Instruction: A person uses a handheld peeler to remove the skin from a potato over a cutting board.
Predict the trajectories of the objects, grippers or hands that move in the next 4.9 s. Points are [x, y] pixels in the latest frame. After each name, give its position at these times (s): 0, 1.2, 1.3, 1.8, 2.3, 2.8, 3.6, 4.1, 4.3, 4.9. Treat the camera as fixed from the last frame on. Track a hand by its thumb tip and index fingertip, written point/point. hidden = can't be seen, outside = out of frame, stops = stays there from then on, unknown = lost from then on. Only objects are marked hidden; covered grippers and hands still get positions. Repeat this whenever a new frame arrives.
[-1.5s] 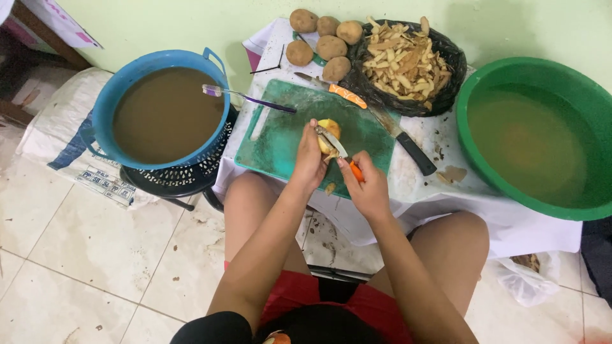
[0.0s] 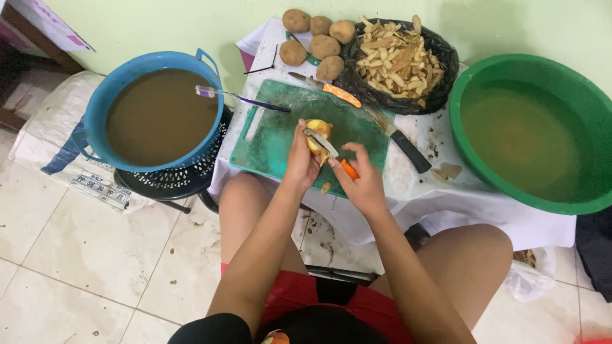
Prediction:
partly peeled potato: [318, 138] [322, 148] [322, 149] [323, 150] [326, 146] [326, 144] [324, 148] [324, 152] [321, 150] [327, 150]
left hand: [301, 123]/[314, 124] [316, 127]/[330, 134] [317, 127]/[330, 133] [317, 129]/[327, 133] [316, 128]/[326, 132] [318, 130]/[327, 134] [317, 124]/[331, 133] [321, 125]/[333, 134] [319, 127]/[330, 135] [325, 131]/[332, 136]
right hand: [332, 162]/[344, 152] [336, 161]/[335, 146] [336, 160]/[335, 145] [340, 162]/[340, 140] [335, 161]/[340, 141] [335, 160]/[340, 140] [337, 164]/[337, 143] [340, 164]/[337, 156] [339, 167]/[337, 151] [345, 156]/[340, 145]

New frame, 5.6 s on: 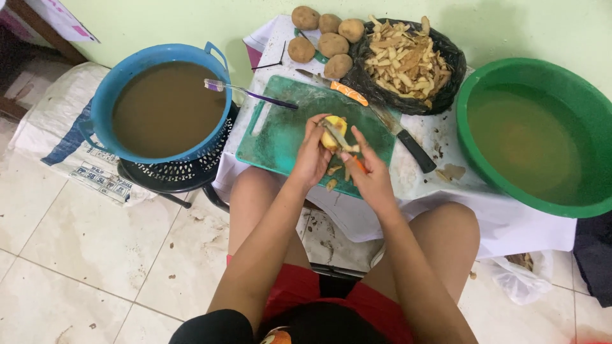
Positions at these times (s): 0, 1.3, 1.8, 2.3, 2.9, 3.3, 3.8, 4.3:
partly peeled potato: [334, 132] [332, 141] [335, 145] [336, 144] [337, 143] [330, 137] [331, 140] [331, 143]
orange-handled peeler: [346, 148] [346, 150] [351, 143] [351, 143] [364, 144] [342, 152] stops
left hand: [322, 127]/[327, 117] [317, 126]/[333, 125] [326, 125]/[335, 129] [329, 123]/[338, 125] [326, 123]/[339, 125] [317, 122]/[330, 125] [318, 122]/[334, 124] [322, 127]/[336, 127]
right hand: [348, 156]/[354, 129] [345, 157]/[347, 133] [352, 150]/[351, 135] [352, 149]/[353, 135] [367, 142]/[365, 129] [344, 161]/[351, 134] [341, 157]/[346, 133] [344, 153]/[343, 139]

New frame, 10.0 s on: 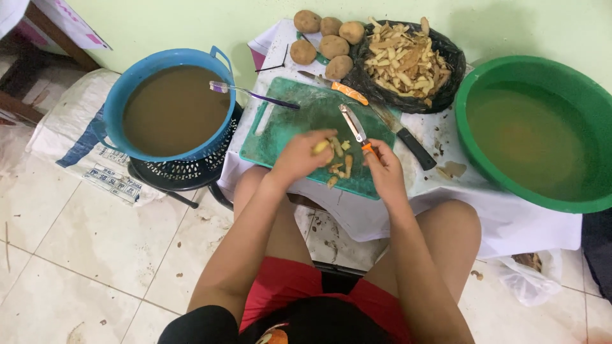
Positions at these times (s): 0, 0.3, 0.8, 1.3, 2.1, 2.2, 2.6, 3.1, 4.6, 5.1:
partly peeled potato: [321, 147] [297, 132] [311, 151] [313, 163] [319, 130] [325, 130] [322, 137] [320, 134] stops
orange-handled peeler: [361, 137] [358, 168] [366, 178] [371, 160] [372, 151] [365, 152] [344, 143] [338, 145] stops
left hand: [333, 149]/[337, 131] [285, 118]/[290, 116] [316, 134]/[321, 132] [321, 150]/[331, 128] [314, 124]/[316, 112] [321, 127]/[322, 112] [315, 128]/[323, 123] [306, 124]/[317, 122] [306, 121]/[324, 127] [304, 120]/[321, 122]
right hand: [368, 153]/[363, 144] [366, 176]/[359, 164] [375, 184]/[369, 174] [380, 167]/[379, 159] [379, 158]/[369, 158] [372, 158]/[370, 156] [346, 149]/[347, 151] [338, 149]/[345, 147] [340, 150]/[346, 130] [338, 152]/[342, 128]

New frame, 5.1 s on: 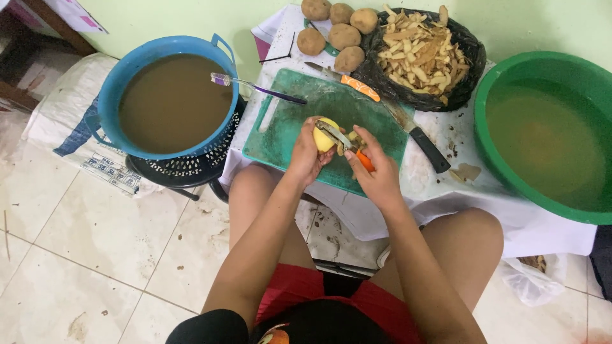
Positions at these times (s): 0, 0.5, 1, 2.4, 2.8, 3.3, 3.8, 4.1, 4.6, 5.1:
partly peeled potato: [325, 135] [326, 135] [334, 144] [338, 148] [337, 147] [334, 147] [327, 137] [314, 125] [332, 123] [331, 129]
orange-handled peeler: [349, 146] [349, 146] [355, 139] [370, 132] [364, 134] [361, 138] [373, 130] [363, 136] [351, 147] [348, 146]
left hand: [312, 118]/[330, 121] [312, 118]/[331, 121] [322, 124]/[336, 129] [344, 139]/[351, 129] [339, 138]/[346, 124] [334, 139]/[341, 131] [321, 125]/[329, 119] [312, 115]/[310, 109] [319, 110]/[341, 114] [321, 109]/[342, 119]
right hand: [348, 155]/[354, 129] [348, 154]/[355, 130] [358, 147]/[360, 128] [369, 143]/[376, 135] [365, 145]/[372, 136] [361, 148]/[367, 138] [374, 144]/[378, 137] [360, 151]/[369, 141] [347, 153]/[355, 147] [346, 154]/[352, 155]

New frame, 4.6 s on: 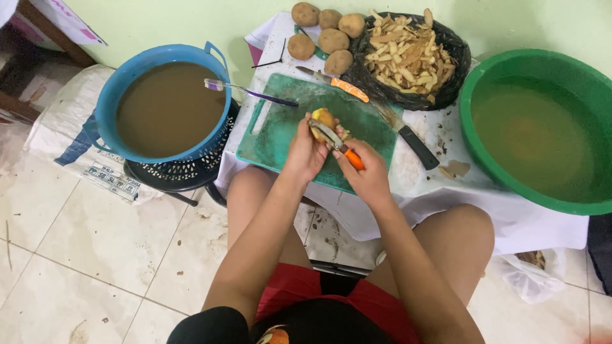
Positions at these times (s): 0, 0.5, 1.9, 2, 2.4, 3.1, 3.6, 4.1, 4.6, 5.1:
partly peeled potato: [322, 124] [321, 130] [327, 137] [326, 136] [329, 142] [328, 134] [329, 138] stops
left hand: [309, 112]/[330, 115] [311, 110]/[332, 120] [329, 112]/[336, 132] [326, 113]/[335, 133] [330, 123]/[334, 139] [317, 118]/[340, 122] [319, 120]/[337, 127] [320, 125]/[341, 120] [324, 121]/[337, 123] [320, 123]/[332, 125]
right hand: [337, 152]/[343, 146] [336, 153]/[342, 154] [340, 148]/[341, 128] [338, 149]/[338, 128] [346, 147]/[345, 129] [339, 155]/[340, 129] [341, 153]/[340, 133] [340, 152]/[343, 127] [348, 147]/[347, 130] [349, 147]/[349, 128]

